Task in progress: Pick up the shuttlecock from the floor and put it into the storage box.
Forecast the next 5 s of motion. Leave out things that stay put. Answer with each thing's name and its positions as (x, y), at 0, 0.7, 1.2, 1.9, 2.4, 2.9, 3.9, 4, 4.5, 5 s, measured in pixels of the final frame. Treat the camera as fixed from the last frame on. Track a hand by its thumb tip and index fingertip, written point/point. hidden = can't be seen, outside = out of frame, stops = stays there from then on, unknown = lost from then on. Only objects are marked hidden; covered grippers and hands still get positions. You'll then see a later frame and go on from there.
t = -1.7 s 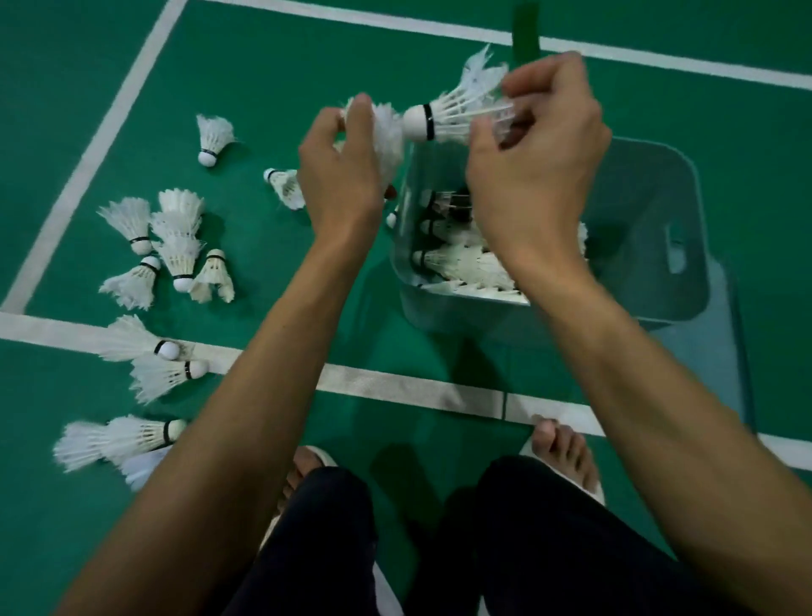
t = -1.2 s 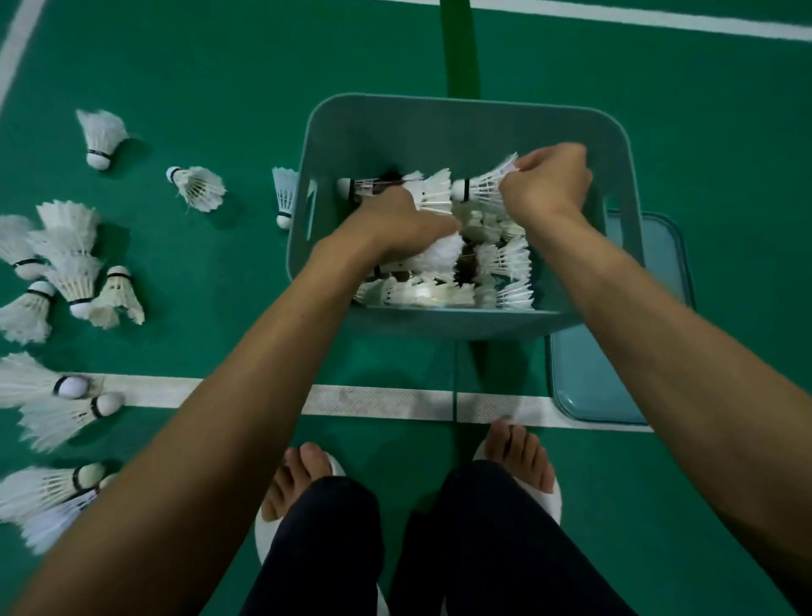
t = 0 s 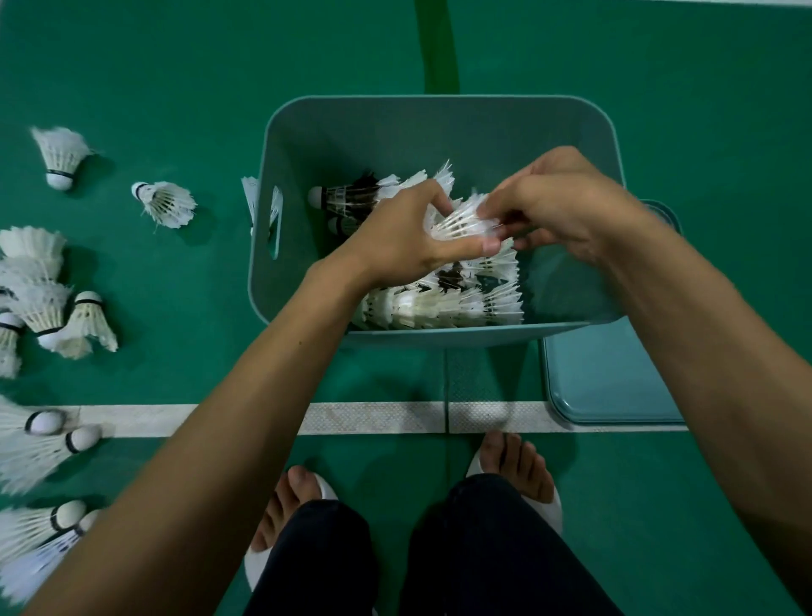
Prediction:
white feather shuttlecock: (464, 222) (451, 193) (453, 187) (453, 187) (453, 187) hidden hidden hidden hidden hidden
white feather shuttlecock: hidden (428, 251) (442, 219) (485, 191) (489, 191) hidden hidden hidden hidden hidden
frayed white shuttlecock: (165, 203) (165, 203) (165, 203) (165, 203) (165, 203) (165, 203) (165, 203) (165, 203) (203, 196) (288, 179)
bluish-white shuttlecock: (254, 203) (254, 203) (254, 203) (254, 203) (254, 203) (254, 203) (254, 203) (254, 203) (176, 165) (319, 20)
cream feather shuttlecock: hidden hidden hidden hidden hidden hidden (274, 198) (274, 198) (214, 187) (356, 121)
left hand: (495, 246)/(454, 223) (485, 266)/(439, 275) (446, 279)/(443, 226) (391, 243)/(434, 182) (392, 241)/(429, 176) (217, 220)/(235, 196) (237, 191)/(163, 142) (223, 188)/(176, 166) (159, 183)/(170, 191) (313, 48)/(302, 90)
right hand: (479, 215)/(484, 216) (463, 181)/(464, 179) (439, 238)/(442, 249) (501, 175)/(505, 171) (501, 152)/(511, 158) (351, 174)/(341, 192) (267, 189)/(273, 162) (262, 195)/(264, 173) (189, 156)/(204, 146) (343, 54)/(369, 79)

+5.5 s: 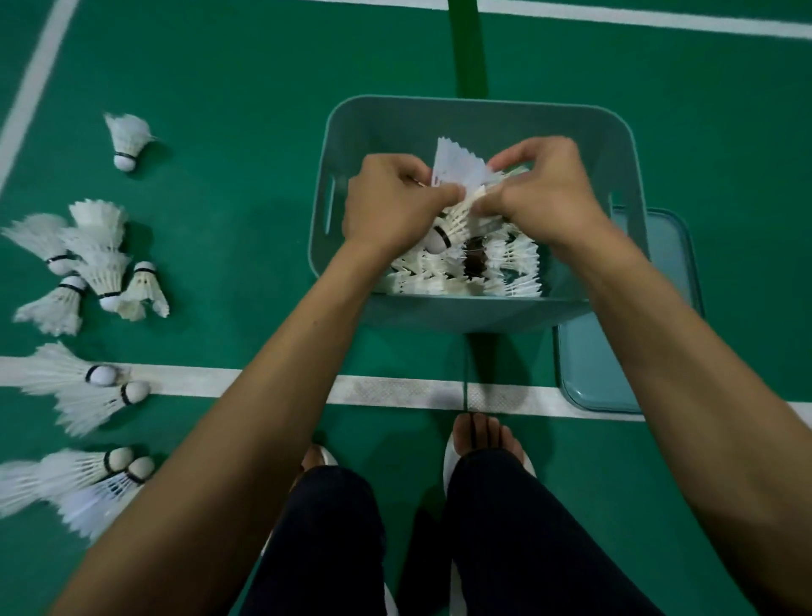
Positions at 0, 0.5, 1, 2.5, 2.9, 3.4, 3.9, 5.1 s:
frayed white shuttlecock: (382, 221) (397, 268) (398, 273) (391, 293) (405, 265) (422, 208) (385, 251) hidden
bluish-white shuttlecock: (457, 169) (451, 235) (447, 234) (381, 230) hidden hidden hidden (412, 222)
cream feather shuttlecock: (457, 224) (562, 179) (534, 189) stops
left hand: (464, 188)/(431, 209) (448, 246)/(414, 241) (448, 245)/(420, 244) (453, 295)/(422, 277) (456, 222)/(439, 252) (397, 158)/(425, 188) (386, 153)/(412, 171) (382, 262)/(389, 250)
right hand: (469, 216)/(489, 173) (599, 165)/(604, 142) (560, 172)/(563, 162) (403, 232)/(407, 228) (451, 197)/(451, 201) (414, 165)/(435, 204) (403, 244)/(416, 242) (424, 241)/(435, 235)

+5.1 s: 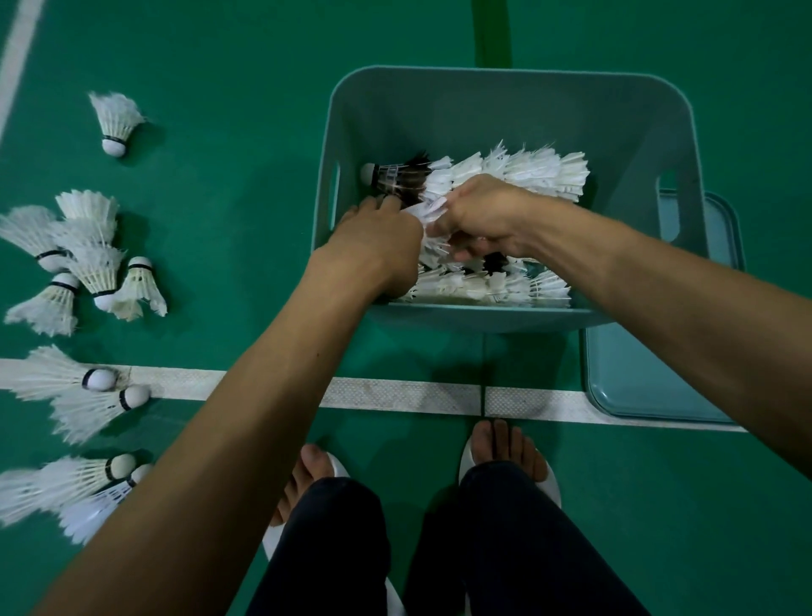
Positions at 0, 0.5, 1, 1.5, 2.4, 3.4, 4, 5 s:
narrow cream shuttlecock: (138, 287) (138, 287) (138, 287) (138, 287) (157, 273) (463, 225) (397, 220) (422, 229)
white feather shuttlecock: (85, 238) (85, 238) (85, 238) (85, 238) hidden (377, 112) (317, 95) (406, 161)
white feather shuttlecock: (98, 276) (98, 276) (98, 276) (98, 276) hidden (391, 198) (360, 182) (384, 237)
left hand: (392, 259)/(399, 243) (385, 253)/(390, 242) (359, 231)/(394, 218) (183, 320)/(200, 299) (108, 233)/(48, 230) (390, 84)/(351, 119) (323, 75)/(308, 106) (420, 160)/(367, 139)
right hand: (438, 234)/(451, 228) (446, 229)/(454, 221) (452, 177)/(450, 185) (158, 236)/(161, 252) (160, 261)/(162, 267) (483, 199)/(494, 212) (417, 225)/(430, 226) (429, 208)/(430, 218)

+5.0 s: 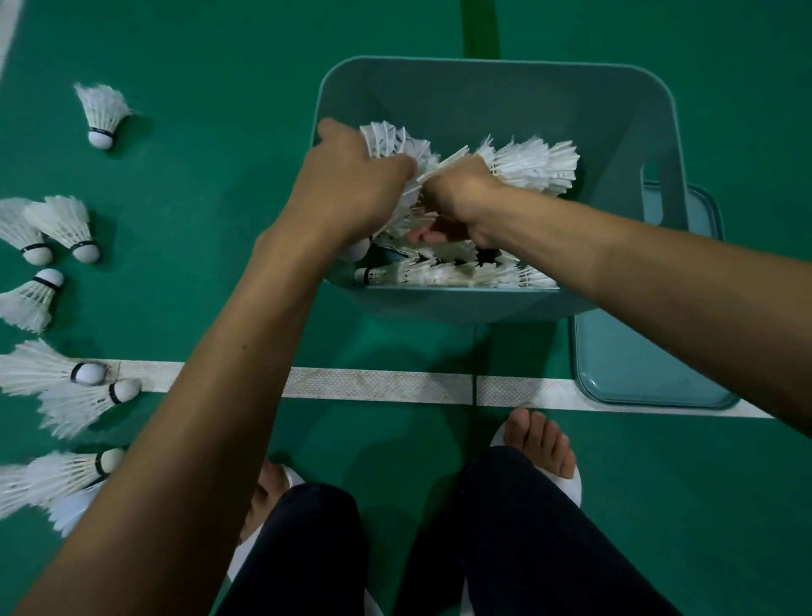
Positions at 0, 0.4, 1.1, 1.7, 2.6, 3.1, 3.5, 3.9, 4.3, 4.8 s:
white feather shuttlecock: (396, 150) (402, 155) (466, 210) (442, 210) (445, 213) (441, 229) hidden hidden hidden hidden
white feather shuttlecock: (374, 226) (386, 228) hidden hidden hidden hidden (431, 186) (507, 183) (468, 233) (470, 207)
left hand: (409, 148)/(357, 128) (419, 153)/(377, 145) (397, 249)/(383, 229) (378, 244)/(375, 235) (383, 234)/(381, 223) (412, 195)/(406, 197) (447, 91)/(454, 145) (402, 167)/(400, 153) (378, 249)/(390, 233) (389, 221)/(387, 201)
right hand: (419, 198)/(420, 208) (444, 189)/(432, 199) (476, 203)/(483, 211) (445, 202)/(458, 210) (446, 204)/(451, 211) (442, 208)/(460, 216) (485, 170)/(487, 166) (508, 174)/(530, 191) (467, 218)/(489, 224) (478, 203)/(488, 203)

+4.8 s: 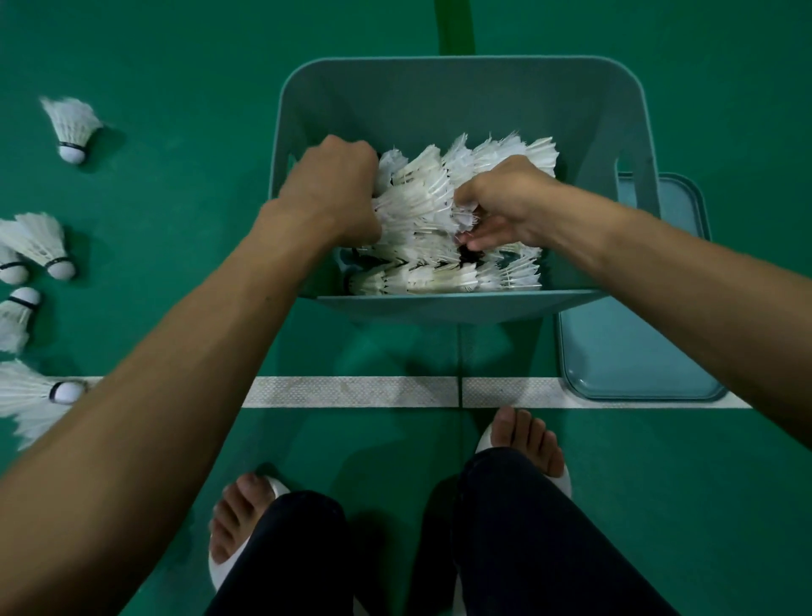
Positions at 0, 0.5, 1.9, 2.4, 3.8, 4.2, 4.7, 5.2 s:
cream-white shuttlecock: (41, 244) (41, 244) (41, 244) (60, 202) (497, 209) (490, 218) stops
white feather shuttlecock: (16, 318) (16, 318) (16, 318) (13, 238) (411, 172) (446, 196) (475, 163) (513, 154)
greyish-white shuttlecock: (8, 263) (8, 263) (8, 263) outside (375, 141) (422, 148) (452, 110) (449, 108)
left hand: (362, 225)/(359, 205) (357, 222)/(368, 203) (38, 325)/outside (34, 231)/(30, 229) (456, 187)/(419, 176) (466, 217)/(449, 204) (512, 177)/(491, 163) (531, 139)/(507, 161)
right hand: (453, 203)/(463, 202) (468, 201)/(484, 213) (26, 265)/outside (39, 187)/(61, 197) (512, 197)/(522, 185) (492, 205)/(485, 197) (495, 137)/(500, 165) (535, 158)/(533, 158)

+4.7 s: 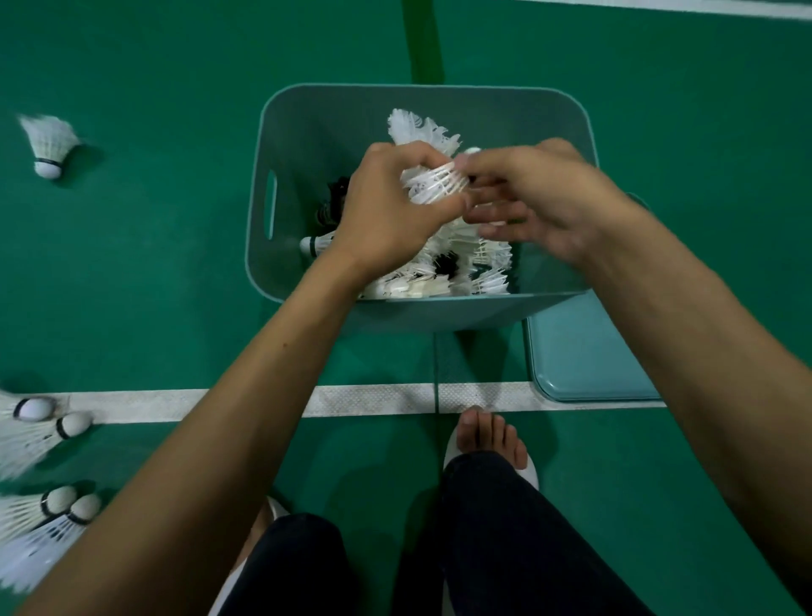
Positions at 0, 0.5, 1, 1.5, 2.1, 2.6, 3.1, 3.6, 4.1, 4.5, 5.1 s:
white feather shuttlecock: (440, 180) (474, 173) (498, 218) (481, 225) (490, 234) hidden hidden hidden hidden hidden hidden
greyish-white shuttlecock: (419, 133) (417, 132) (386, 175) (399, 175) (502, 161) (502, 226) (495, 223) (491, 228) (495, 233) hidden hidden
left hand: (474, 193)/(455, 181) (489, 159)/(470, 179) (414, 214)/(402, 230) (402, 206)/(385, 230) (385, 187)/(371, 203) (332, 248)/(341, 220) (345, 243)/(346, 224) (347, 244)/(353, 218) (314, 227)/(327, 197) (104, 283)/(115, 266) outside
right hand: (457, 158)/(464, 183) (494, 177)/(492, 177) (536, 205)/(522, 195) (494, 198)/(495, 204) (533, 148)/(531, 157) (526, 217)/(523, 219) (498, 224)/(499, 213) (520, 213)/(527, 207) (520, 189)/(539, 182) (171, 168)/(173, 189) (10, 181)/outside

